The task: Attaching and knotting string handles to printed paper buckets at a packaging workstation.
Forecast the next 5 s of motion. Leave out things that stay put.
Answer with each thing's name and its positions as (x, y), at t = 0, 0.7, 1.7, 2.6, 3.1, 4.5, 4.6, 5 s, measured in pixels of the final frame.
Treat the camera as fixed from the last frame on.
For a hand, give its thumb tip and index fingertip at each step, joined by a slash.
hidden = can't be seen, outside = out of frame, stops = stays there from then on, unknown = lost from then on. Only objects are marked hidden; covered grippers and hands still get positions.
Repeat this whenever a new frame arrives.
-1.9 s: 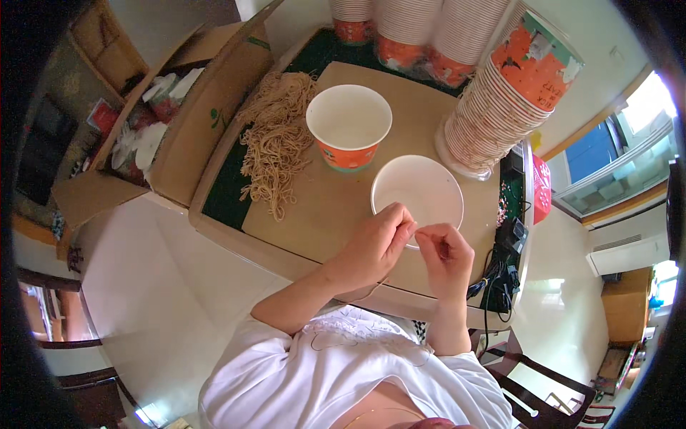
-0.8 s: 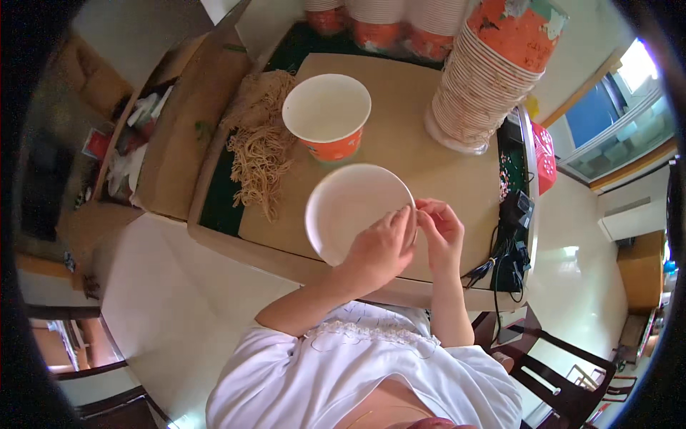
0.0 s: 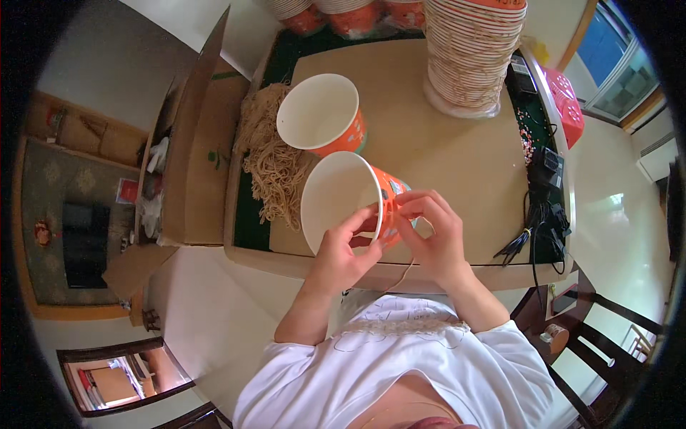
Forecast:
piece of tan string: (404, 275) (403, 274) (405, 272) (406, 269) (407, 268) (409, 259) (407, 257) (412, 230)
left hand: (382, 240)/(386, 212) (386, 249)/(387, 208) (384, 253)/(388, 208) (390, 229)/(387, 218) (390, 223)/(384, 221) (401, 213)/(396, 212) (402, 212)/(398, 211) (396, 201)/(400, 204)
right hand: (398, 220)/(404, 214) (399, 219)/(403, 212) (401, 221)/(406, 214) (398, 215)/(402, 219) (399, 226)/(401, 219) (415, 210)/(415, 205) (422, 220)/(422, 214) (377, 298)/(369, 291)

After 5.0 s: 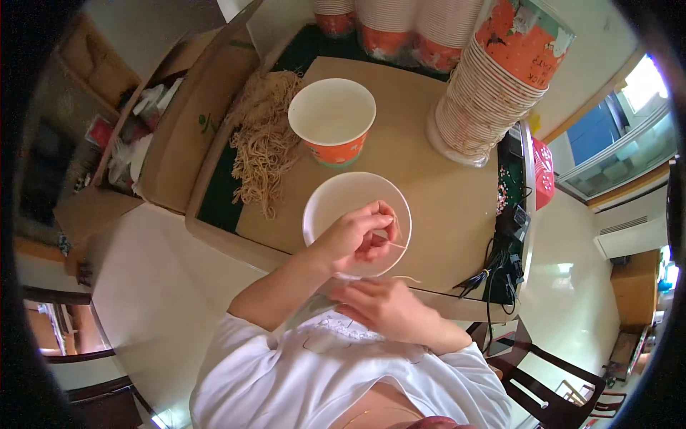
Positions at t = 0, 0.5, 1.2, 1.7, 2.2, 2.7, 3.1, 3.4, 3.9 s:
orange printed paper bucket: (356, 214) (340, 210) (344, 205) (344, 203) (341, 201) (338, 202) (337, 202) (345, 202) (350, 203)
piece of tan string: (394, 245) (391, 238) (384, 217) (387, 216) (385, 218) (383, 219) (379, 221) (379, 227) (379, 228)
left hand: (386, 215)/(388, 219) (385, 220)/(379, 217) (386, 228)/(381, 226) (379, 210)/(386, 216) (381, 219)/(383, 219) (377, 217)/(380, 214) (377, 218)/(379, 216) (372, 226)/(372, 221) (370, 230)/(370, 224)
right hand: (349, 302)/(345, 293) (391, 215)/(393, 209) (389, 214)/(388, 210) (395, 222)/(395, 215) (393, 223)/(392, 215) (387, 223)/(389, 219) (386, 223)/(389, 219) (389, 232)/(391, 223) (389, 234)/(391, 227)

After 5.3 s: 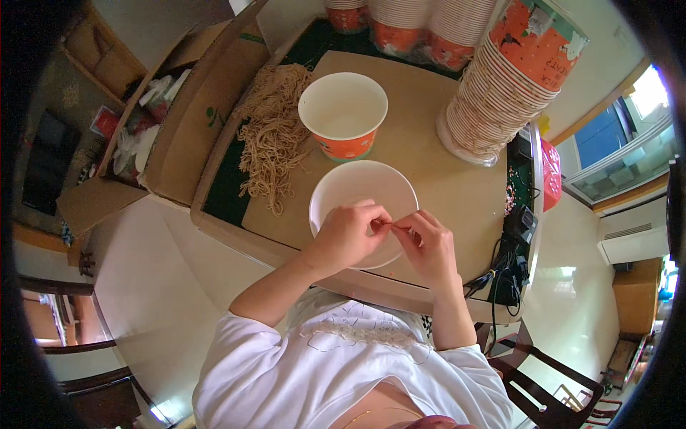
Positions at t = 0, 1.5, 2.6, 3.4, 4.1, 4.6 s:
orange printed paper bucket: (363, 204) (362, 211) (378, 206) (371, 211) (388, 187) (388, 187)
piece of tan string: (390, 224) (377, 217) (388, 219) (428, 246) (423, 227) (408, 237)
left hand: (386, 229)/(387, 221) (352, 200)/(348, 197) (397, 265)/(409, 245) (323, 245)/(337, 254) (347, 223)/(366, 207) (395, 225)/(384, 225)
right hand: (399, 230)/(401, 226) (406, 244)/(407, 241) (432, 237)/(431, 236) (518, 219)/(515, 216) (431, 239)/(435, 238) (427, 238)/(429, 237)

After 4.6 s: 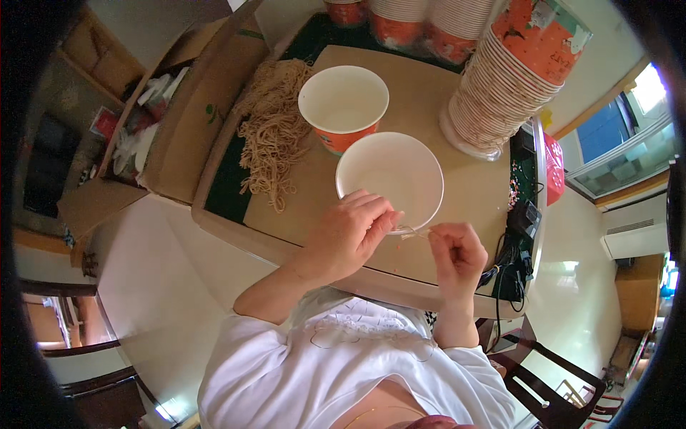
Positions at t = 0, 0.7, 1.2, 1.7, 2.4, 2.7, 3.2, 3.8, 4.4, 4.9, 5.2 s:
orange printed paper bucket: (390, 182) (390, 182) (390, 182) (390, 182) (390, 182) (390, 182) (392, 176) (387, 175) (400, 205) (432, 224) (427, 202)
piece of tan string: (412, 233) (415, 233) (413, 231) (413, 232) (422, 239) (424, 243) (455, 258) (492, 248) (409, 213) (440, 210) (404, 197)
left hand: (399, 221)/(387, 221) (408, 235)/(398, 237) (408, 231)/(400, 232) (410, 235)/(400, 231) (405, 224)/(407, 212) (388, 220)/(387, 214) (418, 225)/(415, 218) (433, 257)/(443, 221) (388, 248)/(388, 237) (394, 276)/(410, 250) (421, 252)/(432, 243)
right hand: (431, 233)/(433, 232) (415, 238)/(417, 231) (413, 236)/(414, 234) (415, 236)/(416, 231) (427, 244)/(431, 241) (460, 236)/(463, 236) (492, 289)/(497, 291) (521, 269)/(525, 270) (545, 199)/(545, 195) (527, 213)/(528, 209) (481, 282)/(481, 280)

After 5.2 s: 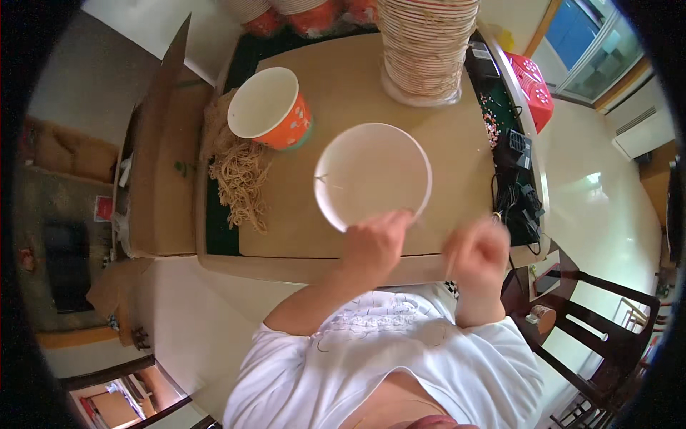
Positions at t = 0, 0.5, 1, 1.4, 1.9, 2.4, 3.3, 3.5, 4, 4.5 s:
orange printed paper bucket: (373, 179) (342, 187) (346, 194) (347, 194) (350, 189) stops
piece of tan string: (334, 187) (341, 217) (335, 224) (342, 226) (339, 225) (340, 225) (346, 226) stops
left hand: (399, 229)/(407, 216) (349, 222)/(350, 200) (353, 229)/(346, 207) (365, 236)/(354, 211) (361, 235)/(354, 215) (361, 234)/(355, 210) (367, 234)/(361, 206) (366, 237)/(362, 213) (368, 237)/(363, 213) (372, 240)/(362, 215)
right hand: (455, 246)/(455, 244) (379, 207)/(384, 204) (371, 215)/(374, 211) (378, 215)/(379, 210) (381, 215)/(382, 211) (380, 214)/(382, 212) (381, 215)/(388, 210) (381, 221)/(388, 218) stops

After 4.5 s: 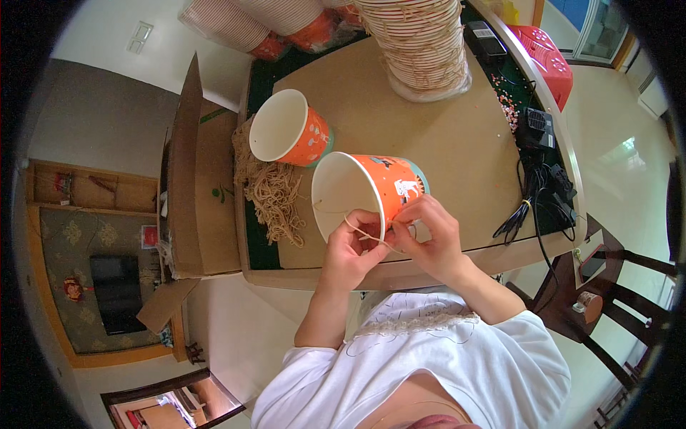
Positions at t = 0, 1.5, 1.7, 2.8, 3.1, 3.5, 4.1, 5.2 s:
orange printed paper bucket: (367, 195) (376, 218) (377, 222) (391, 194) (379, 180) stops
piece of tan string: (366, 236) (370, 210) (367, 213) (399, 179) (404, 166) (415, 168) (424, 157) (428, 184)
left hand: (392, 245)/(380, 221) (412, 211)/(414, 211) (411, 206)/(411, 205) (411, 189)/(408, 188) (406, 175)/(405, 172) (420, 195)/(416, 188) (431, 186)/(426, 179) (422, 186)/(416, 186)
right hand: (398, 227)/(405, 223) (440, 197)/(435, 192) (444, 219)/(441, 210) (450, 190)/(451, 185) (422, 174)/(418, 164) (422, 152)/(421, 147) (429, 151)/(428, 148) (429, 163)/(428, 162)

